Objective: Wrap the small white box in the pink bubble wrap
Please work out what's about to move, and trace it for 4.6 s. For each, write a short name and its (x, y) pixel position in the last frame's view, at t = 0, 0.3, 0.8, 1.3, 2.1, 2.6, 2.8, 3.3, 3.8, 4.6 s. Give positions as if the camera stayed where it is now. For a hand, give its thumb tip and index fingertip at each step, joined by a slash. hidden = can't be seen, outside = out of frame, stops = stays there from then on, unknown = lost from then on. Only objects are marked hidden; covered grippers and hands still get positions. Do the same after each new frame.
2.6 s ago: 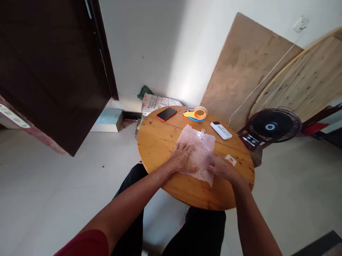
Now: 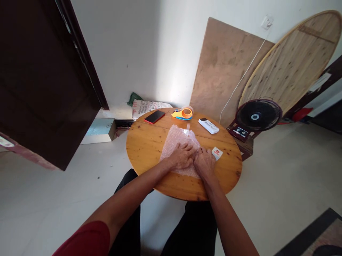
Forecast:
small white box with red logo: (217, 153) (217, 153) (214, 153) (182, 149) (193, 144) (185, 150) stops
left hand: (191, 160)/(197, 151) (194, 162)/(197, 152) (197, 168)/(196, 151) (196, 166)/(196, 153) (182, 151)/(188, 148) (181, 160)/(180, 141) (180, 160)/(179, 140) (180, 161)/(179, 141) (180, 161)/(180, 142) (178, 156)/(176, 143)
right hand: (198, 154)/(198, 152) (200, 154)/(199, 149) (213, 156)/(217, 148) (183, 151)/(178, 142) (194, 145)/(191, 138) (185, 156)/(183, 142) (186, 156)/(185, 144) (184, 156)/(184, 144) (184, 156)/(183, 145) (191, 142)/(186, 142)

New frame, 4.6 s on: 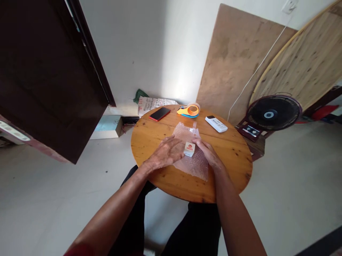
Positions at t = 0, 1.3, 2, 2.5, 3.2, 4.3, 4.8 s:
pink bubble wrap sheet: (189, 151) (191, 143) (190, 144) (190, 144) (189, 143) (185, 143) (185, 143)
left hand: (183, 156)/(182, 142) (190, 146)/(187, 147) (190, 146)/(186, 148) (189, 146)/(187, 141) (189, 145)/(187, 142) (178, 147)/(171, 145) (181, 144)/(176, 145)
right hand: (197, 142)/(192, 142) (197, 148)/(196, 142) (195, 146)/(197, 148) (195, 146)/(195, 144) (191, 149)/(189, 146) stops

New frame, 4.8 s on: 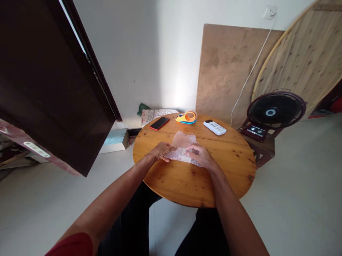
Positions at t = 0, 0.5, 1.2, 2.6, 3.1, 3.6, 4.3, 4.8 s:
pink bubble wrap sheet: (183, 148) (184, 148) (186, 148) (191, 150) (191, 149) (191, 149) (191, 145) (189, 145)
left hand: (177, 149)/(173, 151) (178, 153)/(175, 154) (182, 149)/(181, 151) (185, 160)/(188, 160) (185, 160)/(187, 161) (185, 160)/(187, 161) (185, 163)/(189, 161) (183, 164)/(190, 160)
right hand: (187, 153)/(186, 152) (188, 153)/(186, 152) (188, 153)/(186, 152) (194, 153)/(191, 147) (196, 154)/(198, 156) (201, 157)/(202, 158) (192, 148)/(197, 141) (193, 147)/(198, 137)

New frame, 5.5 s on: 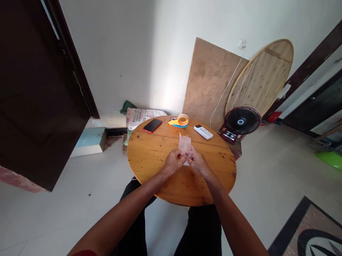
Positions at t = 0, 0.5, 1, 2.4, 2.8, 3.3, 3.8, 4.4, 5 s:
pink bubble wrap sheet: (185, 149) (185, 150) (185, 150) (186, 151) (185, 151) (187, 149) (187, 149) (187, 155) (185, 159)
left hand: (184, 157)/(184, 158) (186, 158)/(183, 158) (185, 158)/(184, 156) (185, 158)/(189, 153) (185, 158)/(188, 153) (185, 158)/(189, 153) (185, 158)/(182, 151) (186, 158)/(184, 147) (185, 159)/(185, 156)
right hand: (189, 160)/(188, 144) (192, 154)/(190, 147) (185, 146)/(182, 145) (186, 143)/(186, 143) (186, 143)/(187, 145) (189, 137)/(189, 140) (189, 140)/(190, 142) (192, 153)/(191, 151) (190, 162)/(188, 162)

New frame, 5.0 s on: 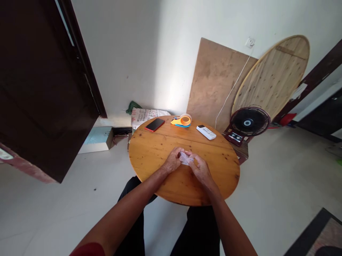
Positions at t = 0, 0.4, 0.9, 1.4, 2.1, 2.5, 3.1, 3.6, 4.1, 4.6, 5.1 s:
right hand: (189, 161)/(188, 161) (190, 163)/(188, 163) (190, 168)/(185, 165) (189, 167)/(185, 165) (184, 164)/(185, 156) (187, 158)/(186, 154) (189, 153)/(188, 153) (187, 154)/(184, 155) (189, 158)/(188, 154) (188, 156)/(185, 156) (189, 160)/(185, 157)

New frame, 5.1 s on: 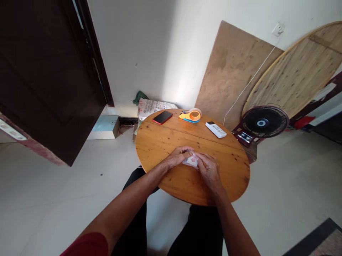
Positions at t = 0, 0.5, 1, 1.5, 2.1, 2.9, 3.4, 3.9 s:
left hand: (195, 154)/(194, 152) (194, 152)/(195, 154) (192, 151)/(194, 152) (192, 151)/(194, 151) (189, 148)/(190, 144) (190, 152)/(189, 146) (191, 151)/(189, 145) (185, 149)/(186, 147)
right hand: (198, 158)/(193, 155) (195, 163)/(193, 154) (195, 161)/(193, 154) (195, 162)/(199, 150) (196, 161)/(199, 152) (194, 162)/(194, 152) (199, 161)/(200, 151) (204, 159)/(202, 153)

